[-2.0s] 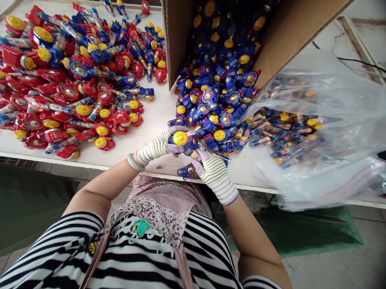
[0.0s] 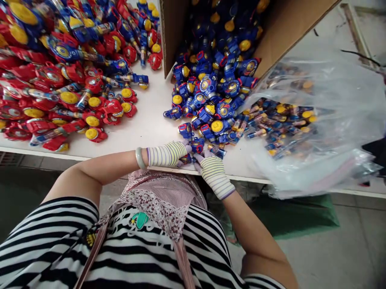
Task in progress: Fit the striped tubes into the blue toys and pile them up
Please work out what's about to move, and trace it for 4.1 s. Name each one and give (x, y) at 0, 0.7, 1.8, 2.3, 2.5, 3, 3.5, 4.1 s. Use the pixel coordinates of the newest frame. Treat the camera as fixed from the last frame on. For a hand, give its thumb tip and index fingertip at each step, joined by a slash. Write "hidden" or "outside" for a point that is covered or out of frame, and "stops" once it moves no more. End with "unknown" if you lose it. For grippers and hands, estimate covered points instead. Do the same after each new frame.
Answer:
blue toy with yellow cap: (186, 158) (167, 132) (165, 124) hidden hidden hidden hidden hidden
blue toy with yellow cap: hidden hidden hidden hidden hidden (189, 140) (179, 135) (172, 135)
striped tube: hidden hidden hidden hidden hidden hidden (243, 149) (192, 146)
left hand: (187, 164)/(191, 151) (171, 127)/(167, 121) (175, 128)/(173, 118) unknown
right hand: (196, 161)/(194, 155) (178, 148)/(179, 141) (175, 143)/(173, 152) unknown

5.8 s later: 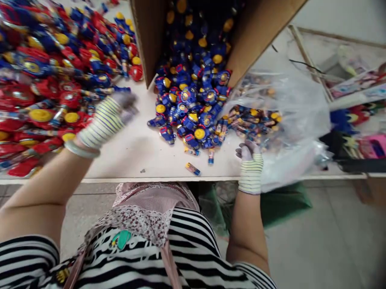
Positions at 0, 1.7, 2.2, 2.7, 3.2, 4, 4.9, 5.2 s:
blue toy with yellow cap: hidden (167, 151) (172, 143) (161, 144) hidden hidden hidden hidden
striped tube: hidden (179, 157) (187, 154) (173, 153) hidden hidden hidden hidden
blue toy with yellow cap: hidden (155, 127) (155, 127) (155, 127) (155, 127) (157, 141) (163, 146) (150, 141)
striped tube: (193, 169) (193, 169) (193, 169) (193, 169) (193, 169) (174, 151) (175, 160) (165, 156)
left hand: (136, 114)/(141, 114) (168, 155)/(171, 152) (170, 146)/(175, 140) (160, 149)/(165, 141) (122, 108)/(119, 94) (163, 136)/(164, 132) (169, 144)/(167, 142) (152, 131)/(150, 128)
right hand: (242, 146)/(240, 140) (175, 164)/(181, 161) (185, 148)/(180, 160) (170, 152)/(171, 154) (196, 162)/(196, 160) (172, 153)/(172, 148) (169, 161)/(173, 165) (170, 156)/(166, 158)

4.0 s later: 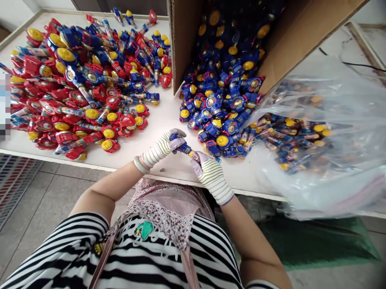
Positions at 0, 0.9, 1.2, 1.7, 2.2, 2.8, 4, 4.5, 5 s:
striped tube: (194, 156) (194, 165) (184, 159) hidden hidden hidden hidden hidden hidden
striped tube: hidden hidden hidden (210, 156) (209, 165) (199, 158) (195, 166) (193, 167) hidden
left hand: (186, 140)/(186, 136) (190, 148)/(188, 146) (176, 134)/(174, 131) unknown
right hand: (192, 158)/(192, 152) (189, 165)/(192, 169) (190, 160)/(186, 161) (212, 160)/(211, 155) (202, 167)/(204, 161) (197, 161)/(197, 152) (194, 161)/(188, 171) (196, 160)/(189, 170) (254, 159)/(253, 152)

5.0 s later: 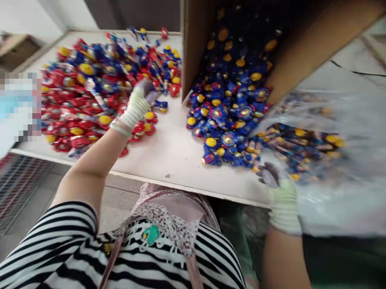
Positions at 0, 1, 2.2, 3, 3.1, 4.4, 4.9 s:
blue toy with yellow cap: hidden (201, 161) (198, 163) (95, 53) (95, 53) hidden hidden
striped tube: hidden (217, 170) (207, 177) (109, 45) (99, 31) hidden hidden
blue toy with yellow cap: hidden hidden hidden hidden hidden (194, 161) (179, 142)
striped tube: hidden hidden hidden hidden hidden (205, 176) (194, 157)
left hand: (157, 92)/(157, 85) (203, 155)/(203, 151) (201, 157)/(204, 156) (92, 31)/(116, 41) (109, 45)/(120, 49) (198, 157)/(202, 155) (188, 143)/(191, 146)
right hand: (263, 169)/(261, 162) (216, 173)/(214, 164) (202, 173)/(201, 180) (239, 163)/(234, 156) (250, 166)/(247, 160) (204, 168)/(196, 175) (206, 164)/(200, 162)

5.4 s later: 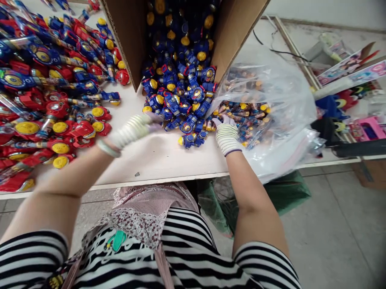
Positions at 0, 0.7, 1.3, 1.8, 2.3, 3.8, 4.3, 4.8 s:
blue toy with yellow cap: hidden (170, 147) (165, 147) (160, 140) hidden hidden hidden hidden
striped tube: (216, 122) (185, 152) (177, 156) (170, 151) hidden hidden hidden hidden
blue toy with yellow cap: hidden hidden hidden hidden hidden (165, 143) (153, 147) hidden
striped tube: hidden hidden hidden hidden hidden (182, 156) (168, 161) hidden
right hand: (216, 127)/(214, 121) (181, 156)/(182, 148) (172, 152)/(174, 160) (167, 149)/(168, 156) (216, 138)/(214, 134) (179, 156)/(176, 160) (166, 157)/(163, 159) (212, 127)/(207, 121)

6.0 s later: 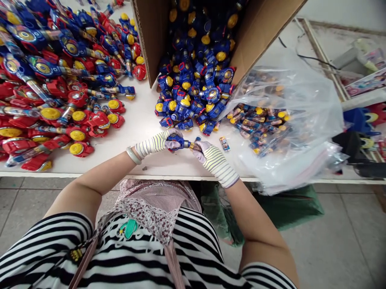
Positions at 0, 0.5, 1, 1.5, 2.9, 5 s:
blue toy with yellow cap: (176, 142) (176, 148) (139, 110) hidden hidden hidden
striped tube: (195, 147) (189, 160) (159, 121) hidden hidden hidden
blue toy with yellow cap: hidden hidden hidden (166, 115) (167, 141) hidden
striped tube: hidden (198, 147) (196, 144) (195, 142) (182, 151) hidden
left hand: (181, 144)/(180, 139) (179, 154)/(181, 143) (140, 108)/(141, 101) (168, 113)/(162, 100) (167, 129)/(171, 135) unknown
right hand: (193, 150)/(193, 144) (186, 151)/(182, 161) (185, 150)/(184, 146) (191, 144)/(193, 140) (180, 153)/(182, 147) (196, 149)/(194, 145)

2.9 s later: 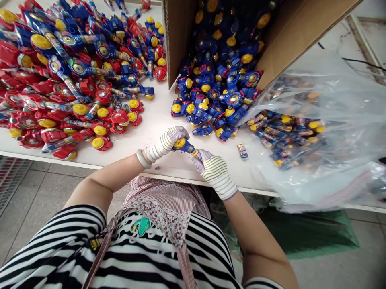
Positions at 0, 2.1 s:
right hand: (194, 158)/(196, 151) (211, 155)/(209, 150)

